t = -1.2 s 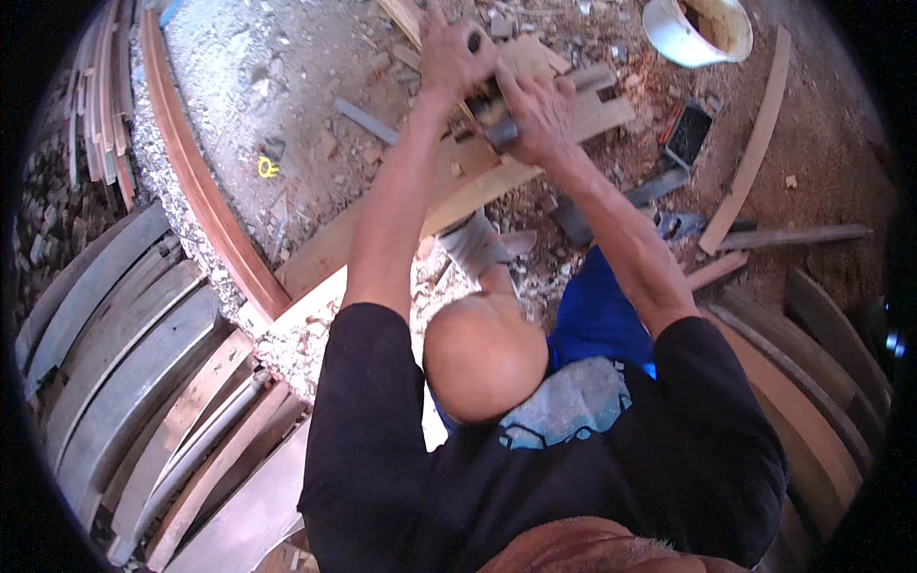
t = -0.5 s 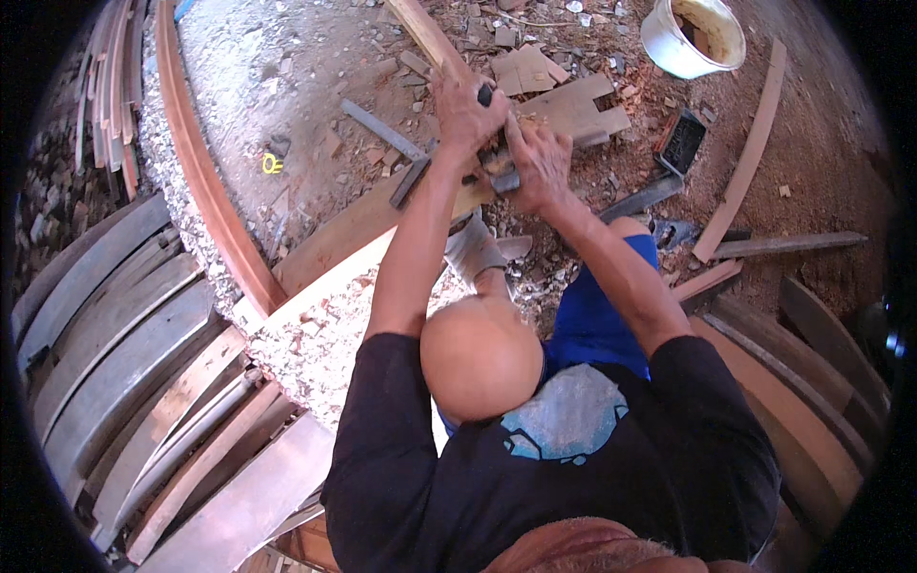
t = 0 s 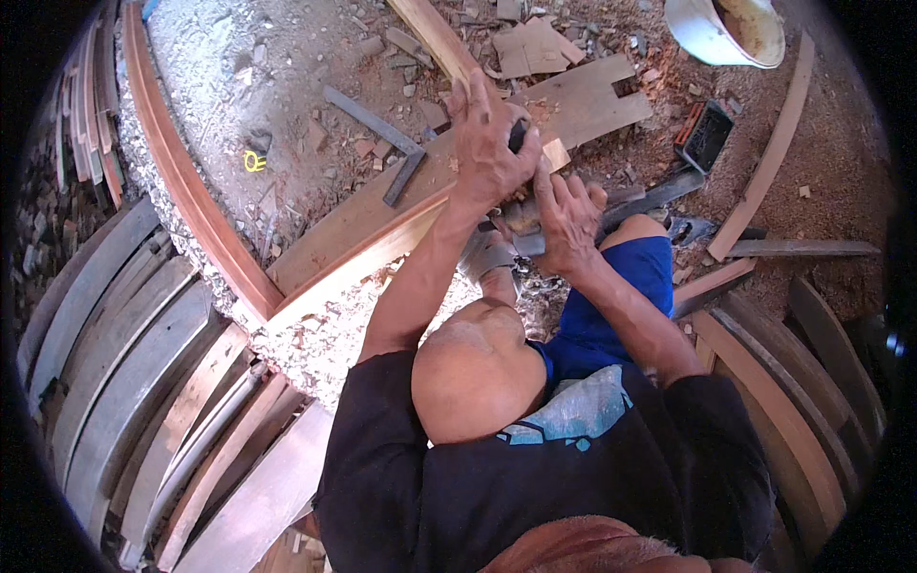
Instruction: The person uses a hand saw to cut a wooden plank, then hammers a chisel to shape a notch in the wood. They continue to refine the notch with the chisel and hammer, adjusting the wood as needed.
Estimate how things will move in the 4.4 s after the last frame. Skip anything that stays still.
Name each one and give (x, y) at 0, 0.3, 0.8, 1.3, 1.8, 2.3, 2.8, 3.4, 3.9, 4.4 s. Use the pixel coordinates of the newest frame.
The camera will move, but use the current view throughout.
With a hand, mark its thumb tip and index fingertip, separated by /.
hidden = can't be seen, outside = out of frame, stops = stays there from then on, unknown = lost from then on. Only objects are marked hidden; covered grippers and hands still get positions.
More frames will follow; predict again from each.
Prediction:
wooden hand plane with crossbar handle: (521, 203) (484, 89) (484, 76) (510, 100) (513, 169) (490, 101) (587, 54) (643, 251) (569, 237) (447, 261)
left hand: (519, 113)/(507, 97) (490, 38)/(481, 31) (489, 18)/(473, 7) (519, 32)/(511, 22) (526, 108)/(518, 90) (494, 37)/(479, 27) (492, 3)/outside (468, 186)/(441, 151) (400, 294)/(372, 276) (352, 397)/(345, 391)
right hand: (519, 200)/(539, 137) (495, 128)/(505, 56) (487, 111)/(504, 41) (517, 128)/(528, 54) (517, 205)/(540, 132) (497, 136)/(504, 56) (568, 85)/(598, 32) (652, 273)/(661, 235) (612, 222)/(564, 225) (478, 248)/(449, 246)

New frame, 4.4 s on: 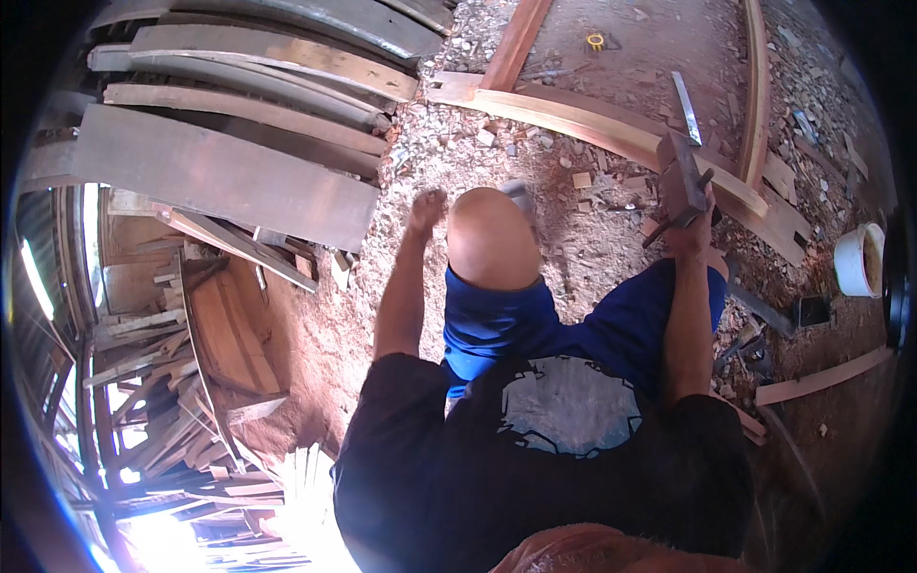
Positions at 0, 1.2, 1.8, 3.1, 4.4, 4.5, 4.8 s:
wooden hand plane with crossbar handle: (681, 180) (600, 90) (572, 204) (553, 154) (546, 185) (554, 200) (495, 261)
left hand: (448, 198)/(442, 192) (525, 67)/(506, 51) (525, 75)/(510, 57) (492, 107)/(508, 97) (487, 100)/(521, 90) (486, 94)/(524, 86) (486, 100)/(516, 104)
right hand: (710, 189)/(686, 178) (584, 90)/(609, 93) (577, 219)/(586, 211) (572, 179)/(557, 148) (541, 184)/(570, 190) (543, 212)/(572, 217) (477, 247)/(507, 268)

